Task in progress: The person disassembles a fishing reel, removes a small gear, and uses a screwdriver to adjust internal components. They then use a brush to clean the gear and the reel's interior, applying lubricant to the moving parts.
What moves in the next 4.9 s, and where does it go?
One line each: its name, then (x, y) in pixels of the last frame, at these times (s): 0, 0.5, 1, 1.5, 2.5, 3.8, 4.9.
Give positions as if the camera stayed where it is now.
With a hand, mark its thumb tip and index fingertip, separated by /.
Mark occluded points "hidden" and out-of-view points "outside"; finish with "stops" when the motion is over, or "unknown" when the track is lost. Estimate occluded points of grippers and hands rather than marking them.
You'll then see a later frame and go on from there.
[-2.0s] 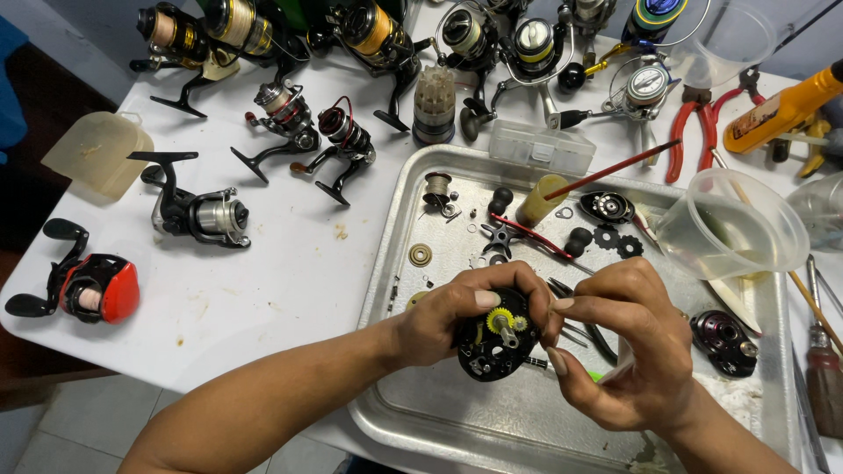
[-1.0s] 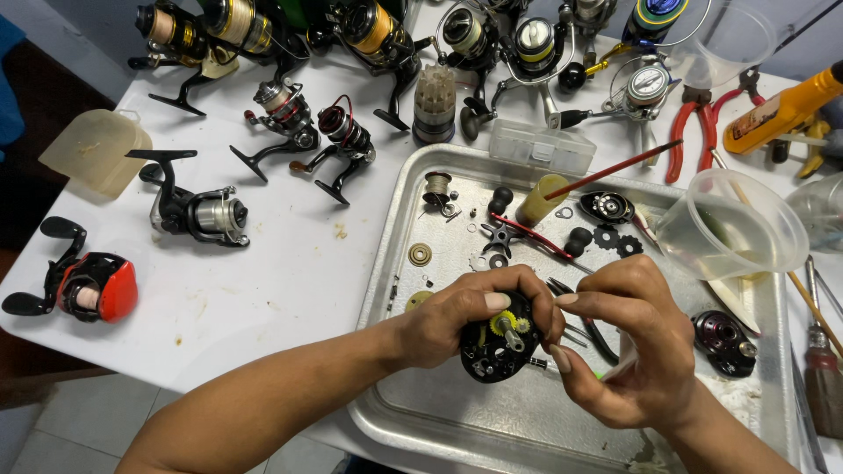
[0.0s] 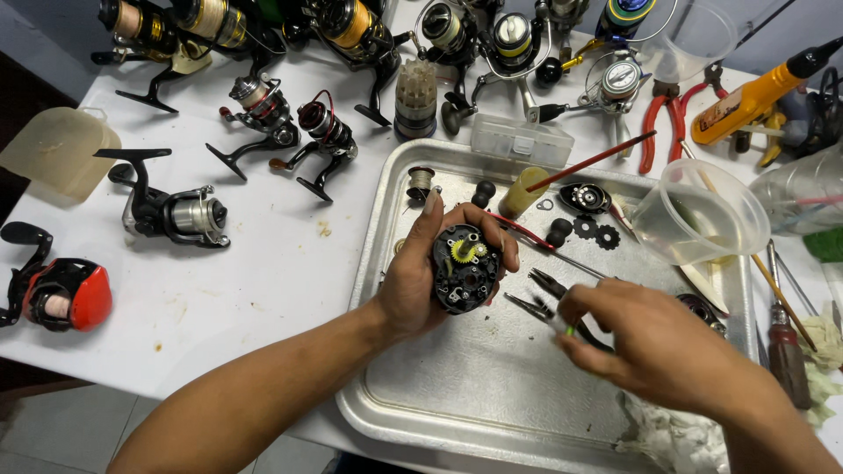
black baitcasting reel body with yellow gear: (464, 269) (441, 246) (430, 253) (442, 268) (470, 325) (467, 344) (466, 331)
green-handled precision screwdriver: (569, 329) (554, 294) (522, 319) (517, 316) (587, 289) (576, 309) (563, 300)
left hand: (435, 197)/(492, 242) (416, 171)/(470, 215) (420, 180)/(463, 220) (446, 203)/(467, 236) (501, 266)/(531, 266) (513, 285)/(514, 300) (507, 276)/(508, 284)
right hand: (556, 345)/(568, 333) (534, 317)/(541, 286) (498, 330)/(488, 310) (510, 328)/(488, 309) (532, 280)/(530, 266) (522, 308)/(527, 291) (514, 297)/(518, 277)

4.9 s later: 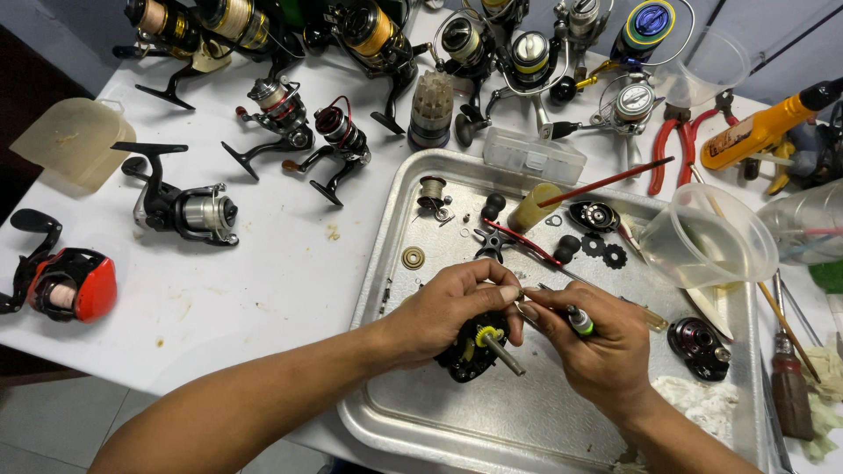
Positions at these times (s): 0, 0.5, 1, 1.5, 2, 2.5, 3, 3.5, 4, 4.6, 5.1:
green-handled precision screwdriver: (580, 321) (567, 320) (565, 311) (575, 318) (591, 328) (591, 316) (583, 318) (583, 325) (586, 321) (593, 330) (591, 333)
left hand: (517, 291)/(517, 300) (513, 286)/(513, 296) (516, 291)/(516, 292) (519, 296)/(516, 293) (522, 305)/(522, 304) (512, 292)/(502, 278) (510, 287)/(516, 245) (510, 290)/(518, 246) (510, 295)/(520, 253) (519, 309)/(522, 274) (522, 315)/(534, 278)
right hand: (523, 313)/(527, 293) (520, 307)/(522, 287) (524, 301)/(526, 291) (523, 308)/(547, 283) (524, 320)/(561, 294) (547, 314)/(560, 295) (553, 322)/(559, 299) (553, 328)/(556, 308) (556, 325)/(553, 304) (572, 329)/(566, 307) (568, 340)/(554, 313)

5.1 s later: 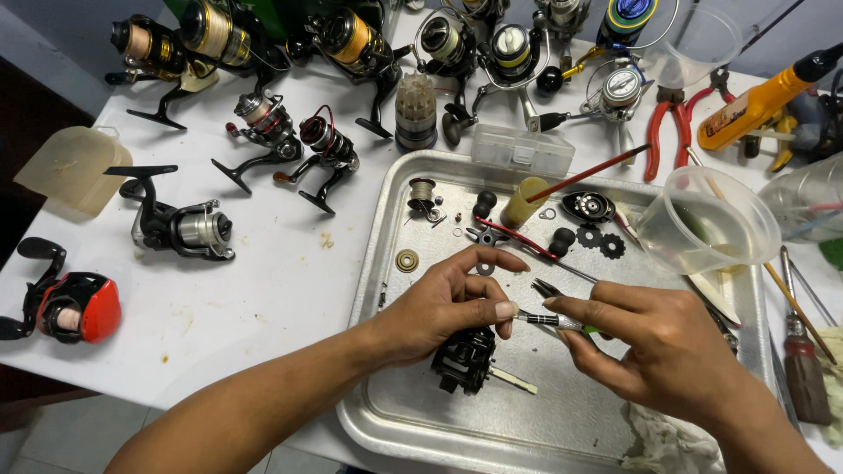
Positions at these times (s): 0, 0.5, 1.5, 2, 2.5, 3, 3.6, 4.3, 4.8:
black baitcasting reel body with yellow gear: (464, 359) (465, 357) (462, 330) (474, 329) (485, 319) (488, 313) (473, 308) stops
green-handled precision screwdriver: (585, 325) (586, 323) (577, 329) (577, 328) (588, 318) (604, 316) (582, 373) (574, 365) (575, 363)
left hand: (512, 311)/(524, 273) (511, 307)/(523, 265) (481, 250)/(494, 238) (487, 253)/(503, 250) (484, 257)/(508, 261) (505, 317)/(522, 284) (454, 301)/(512, 262) (471, 314)/(506, 269) (478, 319)/(506, 272)
right hand: (562, 333)/(546, 307) (560, 329)/(544, 304) (526, 355)/(537, 346) (533, 336)/(544, 352) (544, 324)/(555, 343) (560, 323)/(551, 319) (561, 389)/(567, 351) (551, 373)/(559, 343) (555, 371)/(560, 339)

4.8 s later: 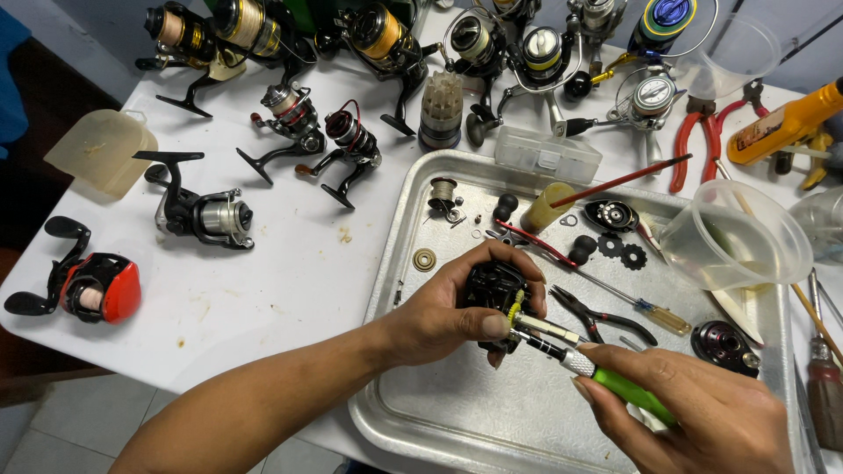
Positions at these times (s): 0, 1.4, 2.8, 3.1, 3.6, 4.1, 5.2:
green-handled precision screwdriver: (599, 374) (606, 362) (605, 349) (604, 349) (602, 342) (602, 349) (601, 349)
left hand: (504, 323)/(533, 278) (520, 321)/(533, 282) (526, 306)/(531, 279) stops
right hand: (578, 381)/(585, 349) (589, 386)/(590, 346) (595, 367)/(597, 340) (587, 366)/(602, 343) (597, 359)/(589, 329) (573, 385)/(606, 321) (564, 386)/(598, 324)

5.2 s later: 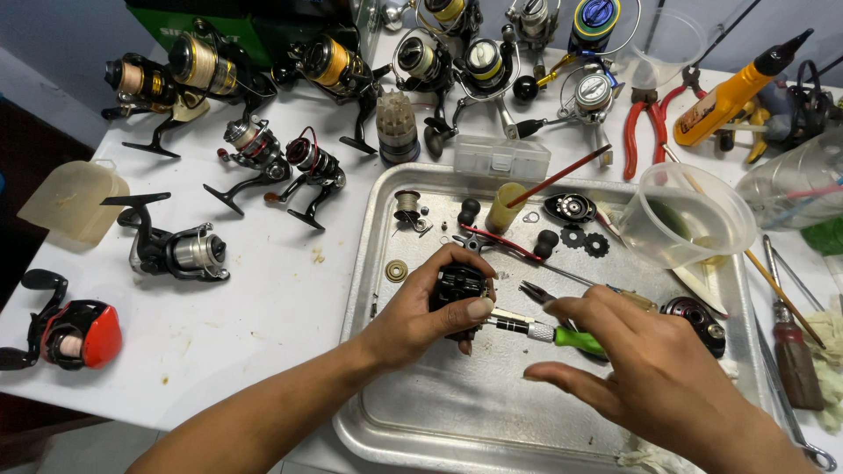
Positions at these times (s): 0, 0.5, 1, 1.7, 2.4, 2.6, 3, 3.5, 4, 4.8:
black baitcasting reel body with yellow gear: (460, 300) (459, 300) (459, 300) (431, 281) (406, 298) (401, 287) (366, 250) (386, 263) (416, 287) (431, 299)
green-handled precision screwdriver: (560, 336) (558, 339) (559, 338) (618, 310) (602, 294) (570, 289) (556, 288) (563, 338) (551, 347) (560, 333)
left hand: (485, 306)/(489, 277) (485, 308)/(489, 279) (487, 309)/(488, 278) (411, 253)/(455, 236) (379, 264)/(449, 246) (368, 262)/(438, 236) (310, 198)/(388, 204) (343, 204)/(417, 231) (387, 216)/(452, 256) (435, 243)/(469, 269)
right hand: (530, 375)/(554, 312) (543, 351)/(553, 328) (539, 359)/(553, 338) (596, 322)/(602, 302) (581, 307)/(588, 292) (553, 304)/(559, 281) (545, 302)/(549, 285) (545, 355)/(540, 332) (541, 357)/(532, 342) (540, 344)/(527, 331)

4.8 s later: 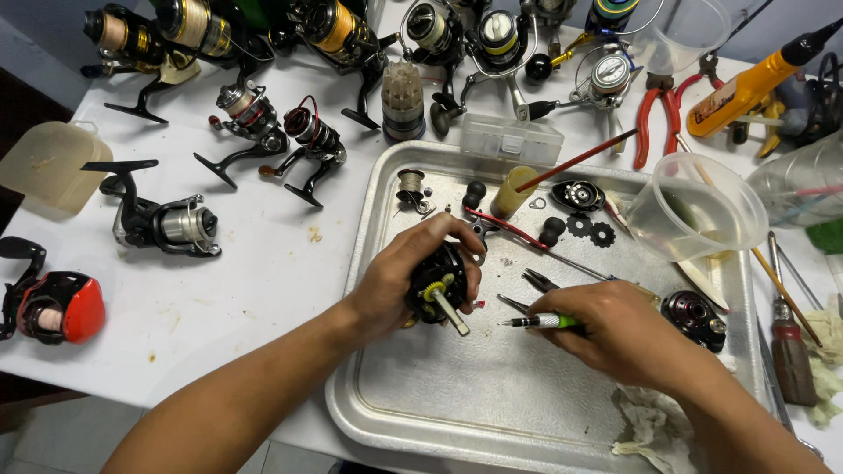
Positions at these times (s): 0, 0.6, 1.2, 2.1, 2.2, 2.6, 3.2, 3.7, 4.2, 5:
black baitcasting reel body with yellow gear: (436, 283) (463, 350) (469, 340) (464, 338) (464, 338) (464, 338) (459, 329) (454, 326) (451, 324) (463, 372)
green-handled precision screwdriver: (562, 321) (584, 322) (572, 325) (573, 331) (573, 331) (573, 326) (589, 289) (558, 324) (542, 325) (576, 322)
left hand: (444, 225)/(477, 254) (513, 326)/(514, 323) (513, 321)/(531, 302) (510, 319)/(508, 317) (511, 319)/(509, 319) (512, 318)/(508, 319) (509, 304)/(499, 304) (495, 297)/(492, 298) (481, 280)/(475, 282) (516, 326)/(513, 343)
right hand: (541, 332)/(529, 318) (534, 331)/(534, 318) (542, 317)/(539, 304) (533, 327)/(529, 315) (534, 328)/(529, 317) (523, 332)/(533, 311) (556, 296)/(558, 281) (527, 341)/(542, 330) (522, 337)/(533, 324) (521, 334)/(527, 326)

